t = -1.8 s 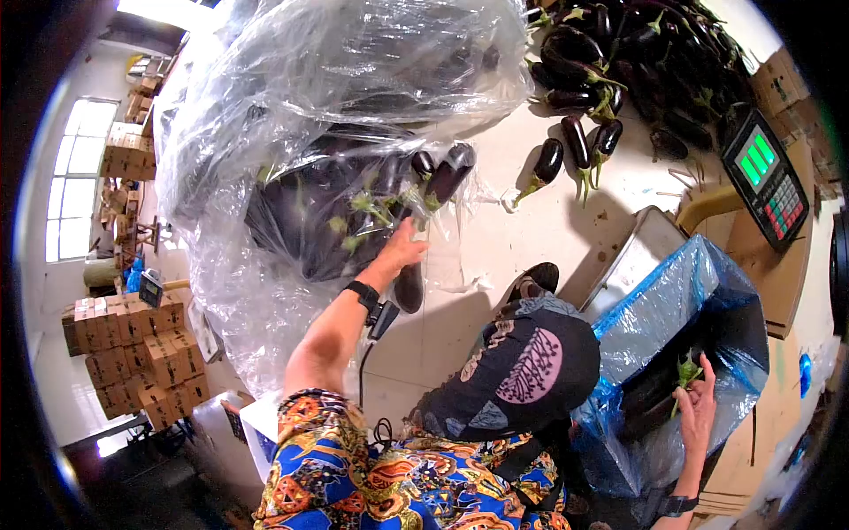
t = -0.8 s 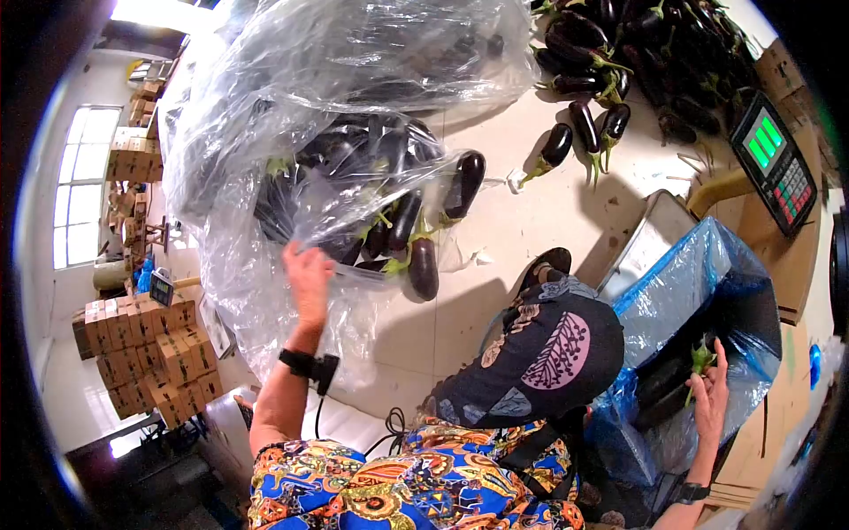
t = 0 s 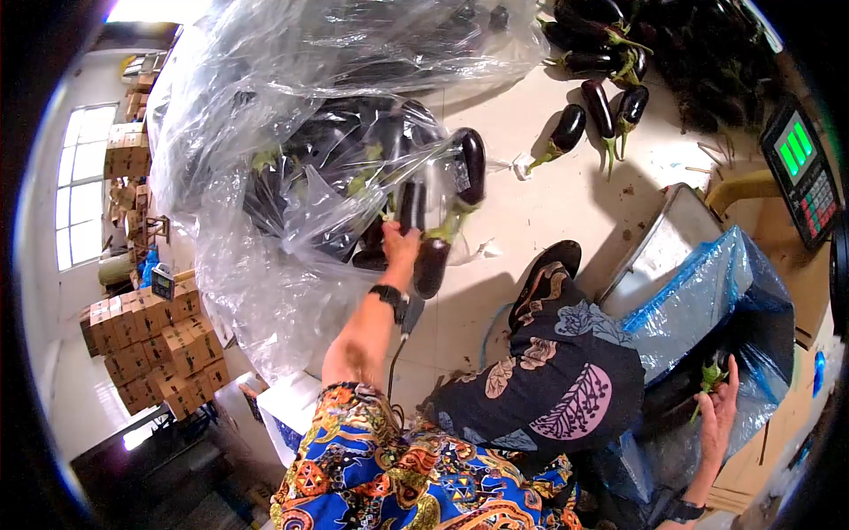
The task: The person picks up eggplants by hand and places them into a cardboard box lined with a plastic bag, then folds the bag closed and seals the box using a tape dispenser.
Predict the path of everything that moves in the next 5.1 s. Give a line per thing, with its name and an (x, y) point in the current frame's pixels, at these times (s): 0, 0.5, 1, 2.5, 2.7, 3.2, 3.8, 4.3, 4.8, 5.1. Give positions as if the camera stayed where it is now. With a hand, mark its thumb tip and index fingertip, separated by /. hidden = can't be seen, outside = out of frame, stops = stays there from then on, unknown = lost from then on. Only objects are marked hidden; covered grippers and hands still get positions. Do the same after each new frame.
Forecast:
plump purple eggplant: (373, 260) (400, 267) (506, 240) (685, 419) (697, 425) (675, 417) (769, 395) (761, 357) (624, 223) (476, 250)
left hand: (418, 230)/(395, 223) (423, 276)/(426, 260) (459, 199)/(489, 167) (675, 377)/(703, 381) (690, 375)/(718, 376) (676, 378)/(685, 383) (749, 383)/(741, 325) (748, 301)/(715, 310) (590, 240)/(581, 197) (463, 271)/(457, 238)
right hand: (706, 396)/(733, 355) (706, 399)/(734, 358) (705, 398)/(734, 359) (700, 398)/(735, 363) (705, 403)/(732, 375) (658, 459)/(667, 452) (643, 447)/(641, 426) (698, 423)/(702, 424) (659, 434)/(669, 417) (646, 432)/(638, 413)

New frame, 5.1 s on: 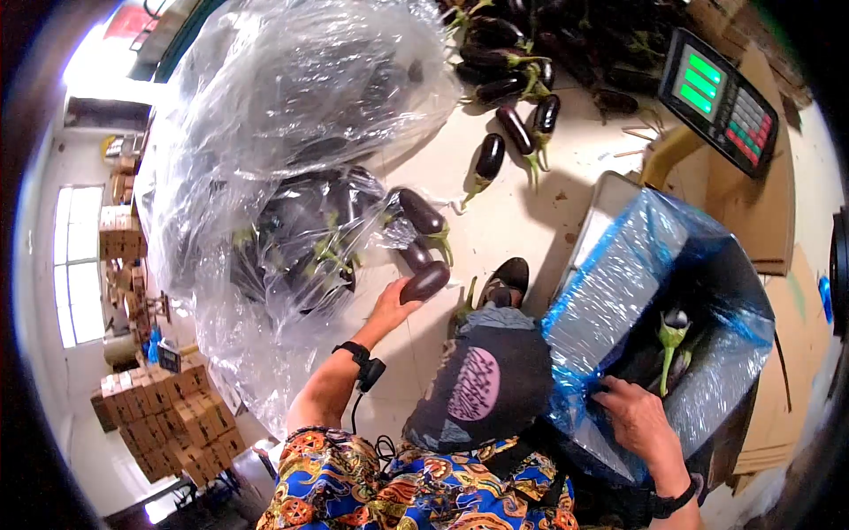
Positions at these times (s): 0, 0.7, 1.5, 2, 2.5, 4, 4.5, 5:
plump purple eggplant: (423, 284) (413, 307) stops
long purple eggplant: (414, 252) (414, 252) (391, 279) (641, 378) (663, 361) (630, 352) stops
dark glossy eggplant: (459, 322) (459, 322) (459, 322) (459, 322) (459, 322) (459, 322) (459, 322) (442, 313)
clear plastic bag of eggplants: (285, 258) (274, 243) (287, 241) stops
left hand: (419, 305)/(410, 278) (355, 177)/(351, 165) (397, 254)/(406, 254) (719, 364)/(680, 208) (669, 352)/(714, 293) (589, 198)/(592, 150) (448, 347)/(439, 325) (436, 306)/(447, 292)
right hand: (615, 413)/(600, 396) (613, 398)/(606, 380) (610, 418)/(605, 407) (610, 419)/(607, 406) (610, 420)/(609, 410) (670, 389)/(675, 379) (677, 376)/(678, 363) (683, 376)/(683, 362)

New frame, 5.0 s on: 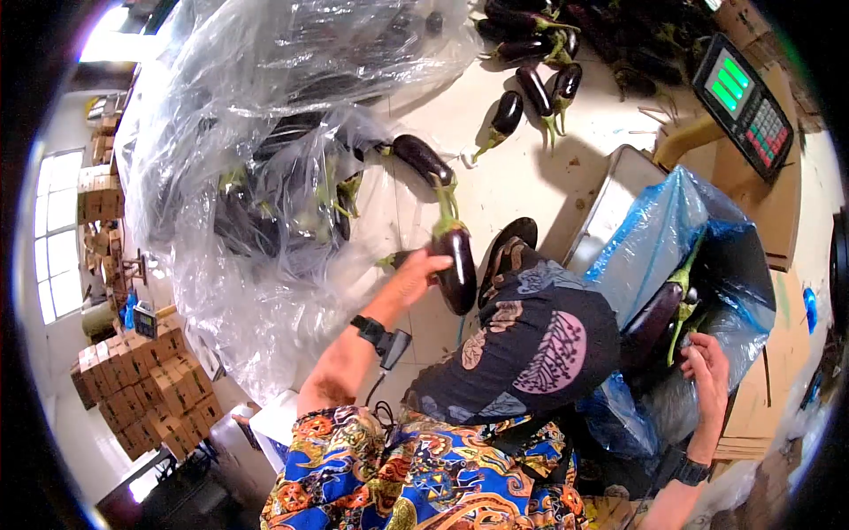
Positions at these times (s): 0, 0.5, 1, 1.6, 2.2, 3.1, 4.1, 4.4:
long purple eggplant: (651, 322) (651, 322) (651, 322) (651, 322) (660, 330) (643, 327) (666, 337) (666, 337)
dark glossy eggplant: (455, 268) (424, 214) (445, 216) (485, 233) hidden hidden hidden hidden
blue plastic liner bag: (670, 305) (670, 305) (670, 305) (670, 305) (670, 305) (670, 305) (673, 327) (677, 325)
left hand: (450, 260)/(458, 246) (419, 230)/(414, 207) (431, 236)/(425, 200) (526, 174)/(524, 162) (674, 302)/(699, 288) (641, 293)/(673, 278) (708, 223)/(705, 203) (729, 203)/(725, 199)
right hand: (694, 350)/(692, 337) (710, 373)/(707, 356) (731, 374)/(736, 355) (772, 360)/(777, 351) (681, 354)/(680, 357) (664, 339)/(658, 352) (777, 339)/(766, 332) (768, 328)/(767, 320)

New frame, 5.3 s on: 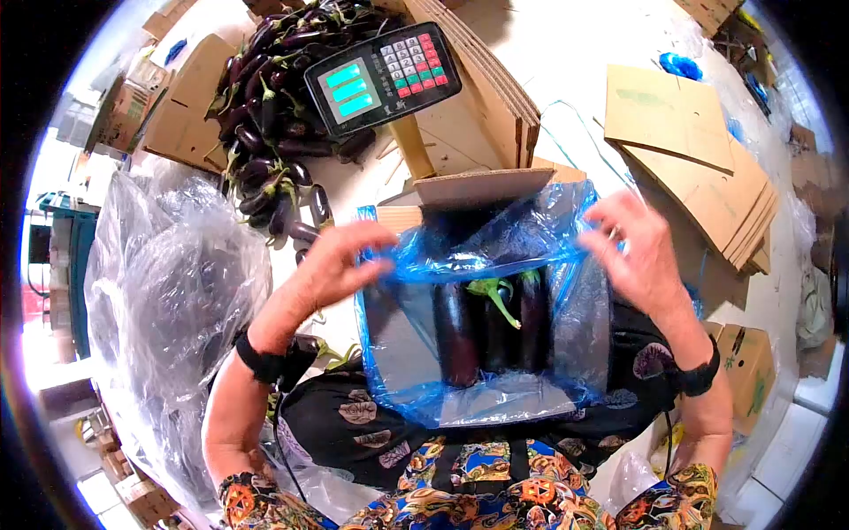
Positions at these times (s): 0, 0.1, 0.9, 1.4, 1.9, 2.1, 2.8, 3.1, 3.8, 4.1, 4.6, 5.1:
blue plastic liner bag: (484, 305) (485, 304) (499, 352) (507, 388) (470, 367) (481, 376) (487, 339) (493, 341) (507, 348) (511, 333) (503, 317) (489, 311)
left hand: (384, 268)/(390, 246) (365, 214)/(350, 177) (426, 379)/(435, 344) (431, 375)/(435, 355) (436, 426)/(433, 433) (414, 385)/(423, 372) (478, 353)/(473, 349) (473, 411)/(469, 408) (441, 312)/(454, 305) (454, 370)/(462, 359) (528, 334)/(542, 320) (529, 266)/(526, 256)
right hand: (589, 241)/(595, 221) (584, 197)/(597, 173) (576, 357)/(584, 326) (604, 378)/(602, 354) (572, 420)/(571, 408) (589, 387)/(586, 393) (510, 380)/(492, 340) (487, 388)/(457, 362) (511, 409)/(499, 394) (527, 295)/(517, 302) (483, 294)/(469, 292) (474, 313)/(466, 303)

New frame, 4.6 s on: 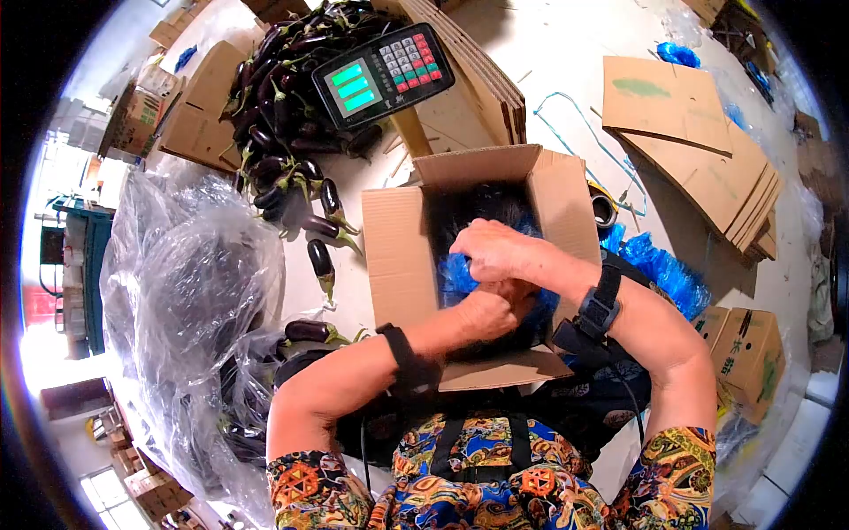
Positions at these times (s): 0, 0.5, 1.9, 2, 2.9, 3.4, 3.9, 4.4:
blue plastic liner bag: (491, 278) (471, 270) (483, 283) (480, 285) (483, 278) (482, 283) (461, 305) (461, 305)
left hand: (523, 305)/(536, 291) (521, 239)/(518, 230) (466, 260)/(465, 236) (466, 253)/(476, 220) (462, 283)/(466, 256) (456, 220)/(462, 192) (479, 280)/(467, 223) (478, 312)/(467, 227)
right hand: (476, 265)/(464, 264) (465, 279)/(459, 270) (484, 285)/(490, 270) (483, 282)/(484, 267) (487, 283)/(485, 277) (483, 285)/(481, 282) (501, 386)/(498, 330) (494, 334)/(506, 300)

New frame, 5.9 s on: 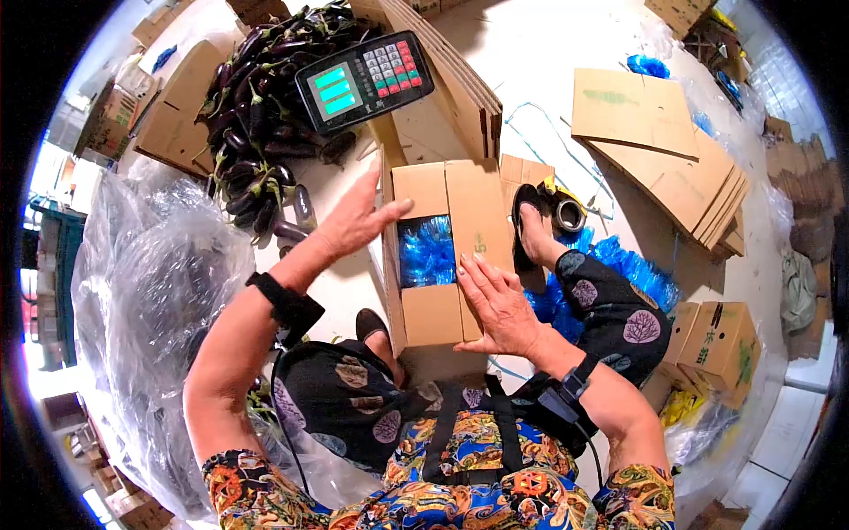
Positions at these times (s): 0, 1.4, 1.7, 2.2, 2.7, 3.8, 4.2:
cardboard box: (448, 258) (464, 254) (473, 234) (472, 229) (451, 249) (410, 244) (410, 244)
yellow tape dispenser: (564, 208) (564, 208) (568, 198) (557, 207) (568, 168) (422, 216) (412, 219)
left hand: (404, 203)/(394, 147) (456, 202)/(450, 159) (450, 201)/(447, 160) (451, 203)/(447, 160) (454, 201)/(443, 160) (378, 202)/(406, 212) (374, 209)/(393, 220)
right hand: (460, 347)/(465, 270) (585, 264)/(591, 247) (573, 222)/(589, 200) (566, 220)/(575, 212) (577, 201)/(568, 174) (460, 255)/(453, 198) (456, 254)/(449, 199)

